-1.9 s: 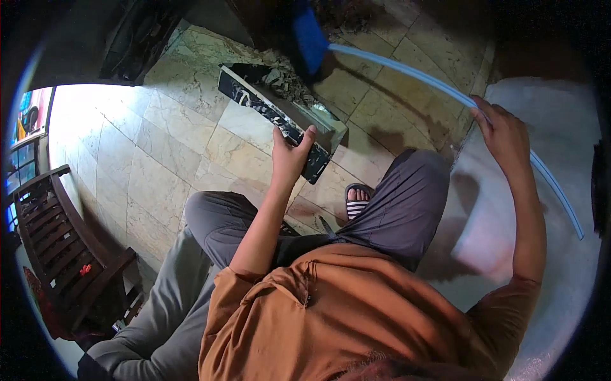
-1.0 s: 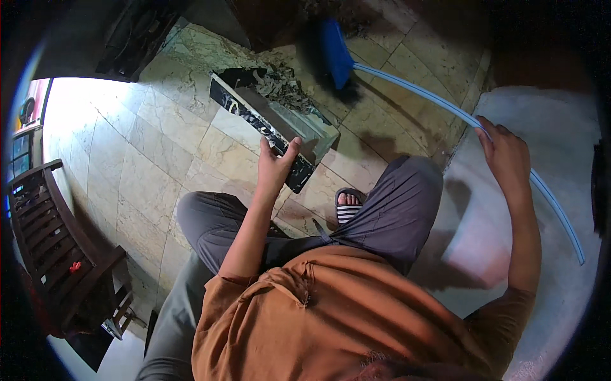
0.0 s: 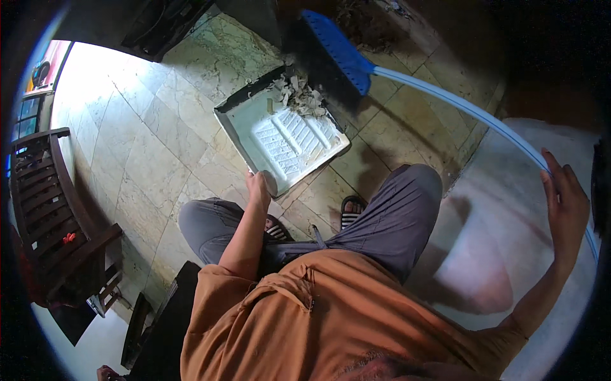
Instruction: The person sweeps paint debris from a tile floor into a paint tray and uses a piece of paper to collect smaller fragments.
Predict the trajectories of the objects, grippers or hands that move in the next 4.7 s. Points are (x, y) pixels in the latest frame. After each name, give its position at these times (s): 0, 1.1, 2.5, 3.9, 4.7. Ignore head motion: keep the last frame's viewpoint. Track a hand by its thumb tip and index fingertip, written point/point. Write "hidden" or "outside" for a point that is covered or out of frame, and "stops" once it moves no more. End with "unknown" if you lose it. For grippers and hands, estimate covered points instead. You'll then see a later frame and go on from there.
white and black paint tray: (281, 131) (223, 134) (203, 129) (248, 138) (247, 136)
blue broom: (458, 102) (414, 99) (402, 129) (515, 94) (452, 100)
left hand: (263, 171)/(261, 165) (205, 189)/(203, 186) (183, 179)/(182, 183) (228, 180)/(226, 171) (248, 172)/(236, 158)
right hand: (548, 175)/(549, 153) (477, 140)/(475, 123) (453, 152)/(446, 139) (537, 106)/(534, 104) (491, 126)/(496, 118)

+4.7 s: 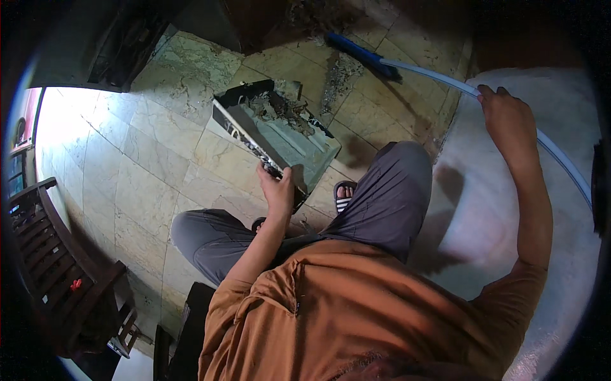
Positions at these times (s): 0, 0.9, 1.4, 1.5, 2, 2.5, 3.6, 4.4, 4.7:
white and black paint tray: (278, 136) (283, 140) (281, 144) (279, 145) (280, 142) (271, 147) (269, 141) (256, 141) (249, 142)
blue broom: (458, 85) (469, 122) (434, 132) (441, 119) (415, 125) (395, 131) (416, 106) (431, 142) (416, 153)
left hand: (286, 169)/(268, 160) (307, 150)/(278, 149) (304, 154)/(282, 155) (301, 154)/(279, 155) (301, 154)/(278, 153) (266, 175)/(261, 166) (250, 173)/(251, 171) (239, 181)/(239, 181) (234, 183)/(234, 183)
right hand: (486, 99)/(487, 93) (499, 143)/(500, 139) (501, 164)/(498, 155) (519, 159)/(515, 147) (459, 144)/(458, 134) (466, 164)/(462, 151) (463, 135)/(464, 136) (468, 156)/(468, 161) (444, 164)/(443, 167)

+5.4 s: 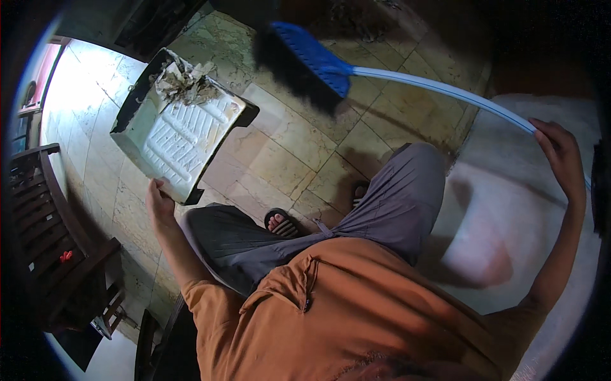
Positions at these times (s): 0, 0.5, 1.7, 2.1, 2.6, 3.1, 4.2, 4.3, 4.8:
white and black paint tray: (180, 127) (173, 126) (175, 122) (180, 121) (184, 117) (185, 121) (164, 140) stops
blue broom: (441, 88) (384, 51) (485, 115) (510, 141) hidden hidden hidden hidden hidden
left hand: (160, 180)/(160, 180) (150, 187)/(152, 182) (159, 176)/(160, 173) (165, 173)/(166, 176) (164, 165)/(167, 169) (164, 170)/(166, 172) (127, 333)/(134, 309) (143, 375)/(140, 347) outside
right hand: (538, 134)/(535, 122) (401, 64)/(389, 48) (542, 186)/(542, 159) (557, 214)/(560, 191) unknown

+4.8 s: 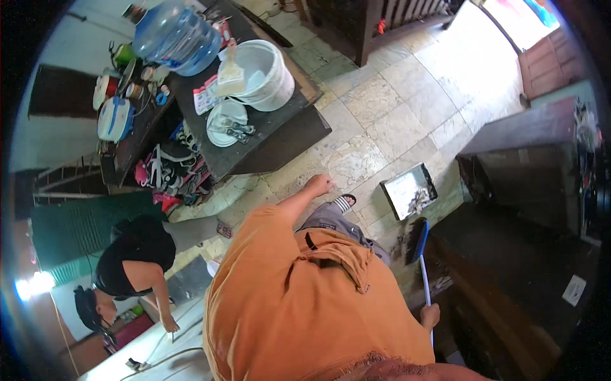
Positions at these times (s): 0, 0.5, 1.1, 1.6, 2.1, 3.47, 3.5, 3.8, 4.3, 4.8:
blue broom: (426, 284) (446, 232) (439, 216) (434, 210) (426, 214) (429, 205) (429, 208) (428, 219) (428, 250) (392, 306)
red-edged printed paper flyer: (206, 96) (206, 96) (206, 96) (220, 92) (182, 81) (183, 100) (178, 97) (158, 61) (406, 140) (414, 207)
left hand: (334, 185)/(329, 186) (313, 198)/(310, 202) (206, 144)/(206, 149) (212, 106)/(204, 109) (171, 90)/(167, 91) (170, 106)/(165, 110) (165, 103)/(160, 110) (143, 67)/(134, 68) (383, 127)/(380, 119) (404, 191)/(404, 187)
right hand: (428, 305)/(430, 308) (455, 257)/(460, 261) (450, 244)/(454, 247) (441, 247)/(445, 251) (428, 253)/(429, 259) (426, 247)/(425, 253) (426, 249)/(425, 254) (421, 258)/(419, 264) (409, 288)/(408, 292) (385, 312)/(382, 315)

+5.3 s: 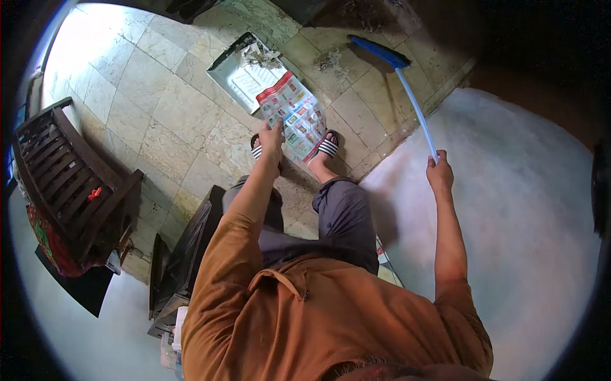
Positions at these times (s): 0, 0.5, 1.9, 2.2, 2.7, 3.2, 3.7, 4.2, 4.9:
blue broom: (420, 116) (414, 120) (388, 91) (388, 91) (388, 91) (389, 92) (395, 95) (400, 103) (353, 110)
red-edged printed paper flyer: (292, 115) (314, 109) (317, 99) (304, 89) (302, 80) stops
left hand: (281, 120)/(280, 118) (304, 112)/(303, 112) (280, 85)/(281, 79) (276, 82)/(274, 77) (311, 85)/(309, 67) (318, 86)/(310, 65) (324, 82)/(310, 62) (324, 83)/(309, 62) unknown
right hand: (431, 158)/(438, 154) (407, 133)/(414, 132) (330, 96)/(330, 94) (317, 84)/(319, 83) (316, 80)/(315, 75) (372, 109)/(382, 107) (378, 118)/(386, 120) (397, 117)/(405, 111) (360, 137)/(366, 126)

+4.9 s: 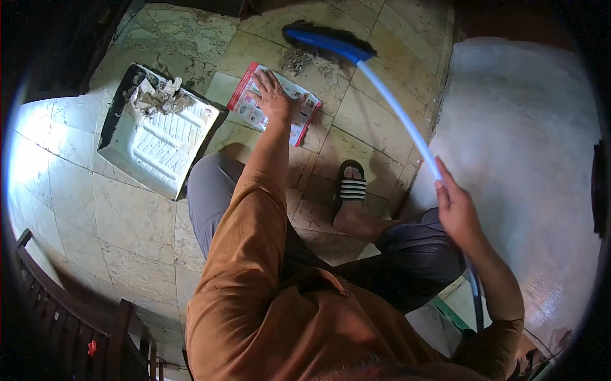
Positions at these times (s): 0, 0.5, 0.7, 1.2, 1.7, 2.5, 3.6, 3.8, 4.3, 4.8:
blue broom: (416, 136) (415, 134) (402, 126) (393, 147) (384, 163) (397, 143) (394, 156) (370, 171) (369, 180) (356, 179)
right hand: (439, 184)/(440, 158) (451, 214)/(450, 187) (433, 190)/(432, 162) (442, 245)/(440, 217) (441, 265)/(440, 236) (447, 247)/(447, 217) (439, 256)/(439, 228) (419, 261)/(418, 236) (420, 270)/(418, 245) (412, 262)/(410, 235)

